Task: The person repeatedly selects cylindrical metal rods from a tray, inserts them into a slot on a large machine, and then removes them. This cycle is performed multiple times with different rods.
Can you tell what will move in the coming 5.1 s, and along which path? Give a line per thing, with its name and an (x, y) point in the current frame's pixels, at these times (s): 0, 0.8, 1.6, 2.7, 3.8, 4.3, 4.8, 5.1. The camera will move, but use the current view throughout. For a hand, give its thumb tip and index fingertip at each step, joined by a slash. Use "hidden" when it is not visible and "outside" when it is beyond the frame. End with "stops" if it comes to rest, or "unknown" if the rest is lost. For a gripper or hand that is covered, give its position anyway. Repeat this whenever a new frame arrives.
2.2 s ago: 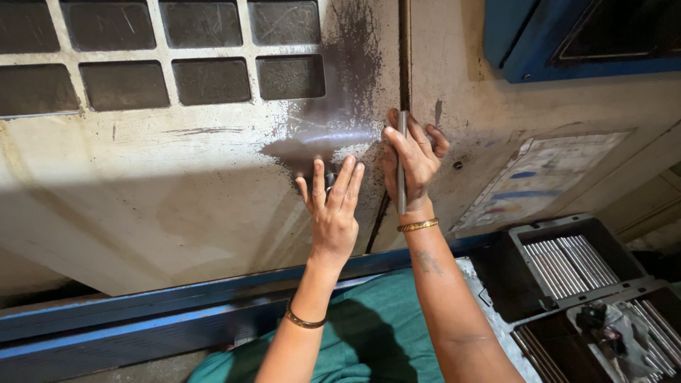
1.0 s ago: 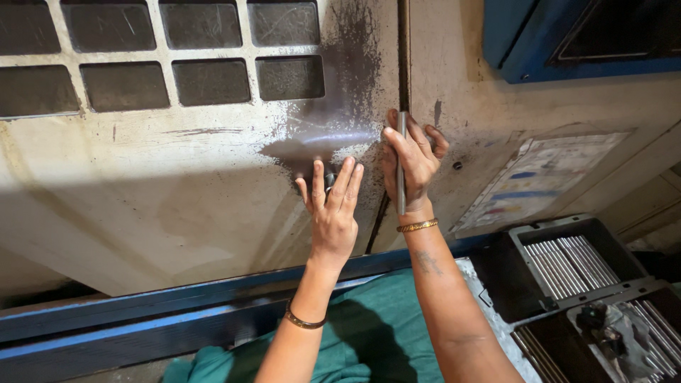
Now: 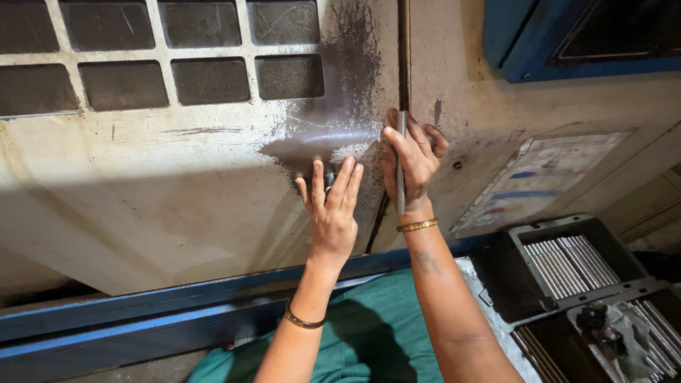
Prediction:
beige sliding machine door with windows: (227, 160) (227, 160) (227, 160) (225, 161) (164, 171) (99, 176) (17, 181) outside
steel rod: (401, 162) (401, 162) (401, 162) (401, 163) (411, 171) (408, 178) (316, 128) (284, 110)
left hand: (340, 195)/(361, 166) (340, 195)/(361, 167) (339, 196)/(362, 167) (340, 198)/(362, 168) (291, 202)/(307, 177) (237, 210)/(251, 185) (185, 217)/(199, 192) (176, 222)/(193, 195)
right hand: (387, 141)/(386, 129) (387, 139)/(387, 129) (388, 140)/(387, 129) (386, 141)/(386, 130) (395, 152)/(397, 138) (381, 171)/(387, 144) (292, 126)/(284, 116) (269, 108)/(257, 104)

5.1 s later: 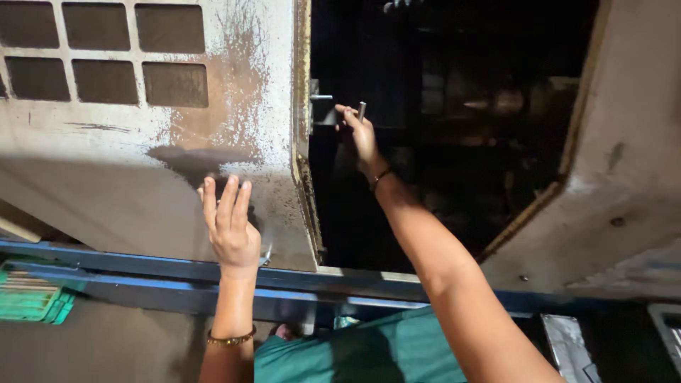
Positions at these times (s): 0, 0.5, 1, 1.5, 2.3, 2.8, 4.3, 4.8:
beige sliding machine door with windows: (126, 153) (117, 144) (118, 146) (117, 147) (118, 145) (116, 143) (112, 152) (121, 151)
steel rod: (361, 113) (350, 110) (347, 97) (336, 91) (323, 89) (323, 90) (321, 96) (324, 105)
steel rod: (321, 97) (337, 87) (332, 116) (325, 132) (318, 111) (319, 110) (316, 117) (328, 144)
right hand: (345, 109)/(336, 105) (364, 87)/(350, 82) (375, 84)/(348, 92) (344, 75)/(325, 98) (301, 111)/(346, 86) (302, 110)/(344, 85) (304, 118)/(344, 92) (314, 153)/(339, 121)

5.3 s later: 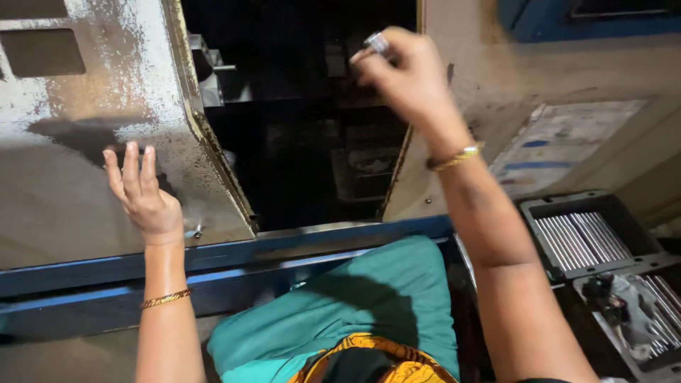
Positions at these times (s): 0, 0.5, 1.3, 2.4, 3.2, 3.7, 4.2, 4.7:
beige sliding machine door with windows: (37, 149) (90, 137) (212, 129) (253, 159) stops
steel rod: (376, 44) (391, 93) (412, 160) (368, 210) (381, 228) (390, 239) (404, 238) (486, 258)
left hand: (146, 177)/(153, 148) (217, 177)/(223, 148) (336, 171)/(351, 149) (356, 229)/(357, 206) (390, 236)/(386, 231) (388, 230)/(387, 231) (400, 227)/(405, 222) (469, 269)/(477, 241)
right hand: (364, 60)/(364, 62) outside (418, 175)/(404, 147) (378, 228)/(373, 211) (379, 247)/(374, 240) (382, 245)/(378, 237) (401, 246)/(398, 233) (480, 265)/(484, 259)

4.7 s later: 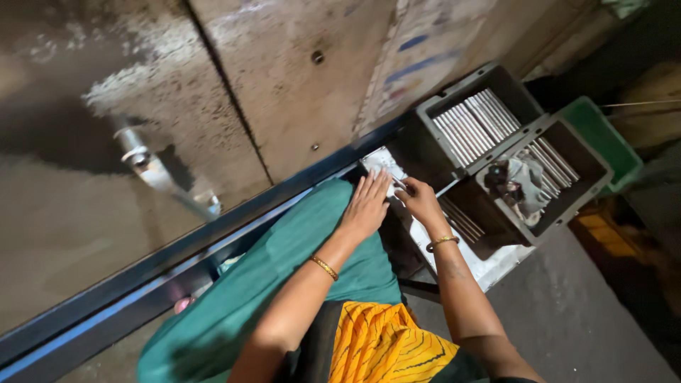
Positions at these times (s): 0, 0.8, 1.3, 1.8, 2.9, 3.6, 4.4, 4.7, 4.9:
steel rod: (401, 185) (396, 181) (370, 185) (353, 206) (352, 197) (347, 203) (353, 197) (382, 168) (381, 184)
small metal gauge block: hidden (381, 187) (352, 197) (349, 207) (343, 202) (343, 206) (345, 199) (345, 197) (363, 191)
left hand: (387, 205)/(388, 175) (381, 199)/(378, 178) (342, 180)/(352, 184) (341, 178)/(349, 190) (337, 173)/(344, 186) (339, 174)/(346, 188) (340, 171)/(345, 184) (338, 178)/(345, 190) (358, 177)/(362, 181)
right hand: (397, 194)/(399, 186) (386, 189)/(386, 189) (370, 193)/(365, 197) (359, 210)/(361, 217) (358, 206)/(355, 195) (356, 210)/(351, 204) (361, 204)/(357, 199) (378, 181)/(378, 184) (369, 194)/(377, 191)

